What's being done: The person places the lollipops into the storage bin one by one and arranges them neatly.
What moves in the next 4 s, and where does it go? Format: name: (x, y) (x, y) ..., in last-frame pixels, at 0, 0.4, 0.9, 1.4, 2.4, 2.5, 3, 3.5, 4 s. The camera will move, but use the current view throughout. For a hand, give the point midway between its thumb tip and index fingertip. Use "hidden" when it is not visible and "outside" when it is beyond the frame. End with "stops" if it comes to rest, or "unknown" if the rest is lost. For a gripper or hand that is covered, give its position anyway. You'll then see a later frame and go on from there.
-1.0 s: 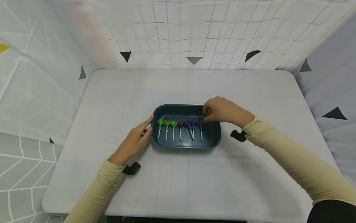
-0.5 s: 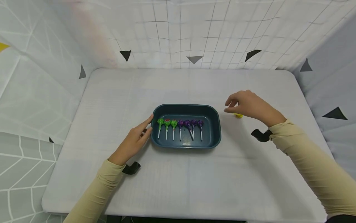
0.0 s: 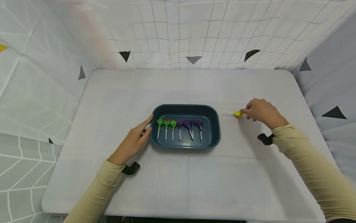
yellow lollipop: (238, 114) (235, 116) (230, 117) (230, 118) (228, 117) (227, 117) (218, 117) (208, 122) (206, 124)
right hand: (247, 114) (241, 115) (234, 116) (233, 118) (231, 117) (230, 117) (222, 118) (212, 122) (210, 124)

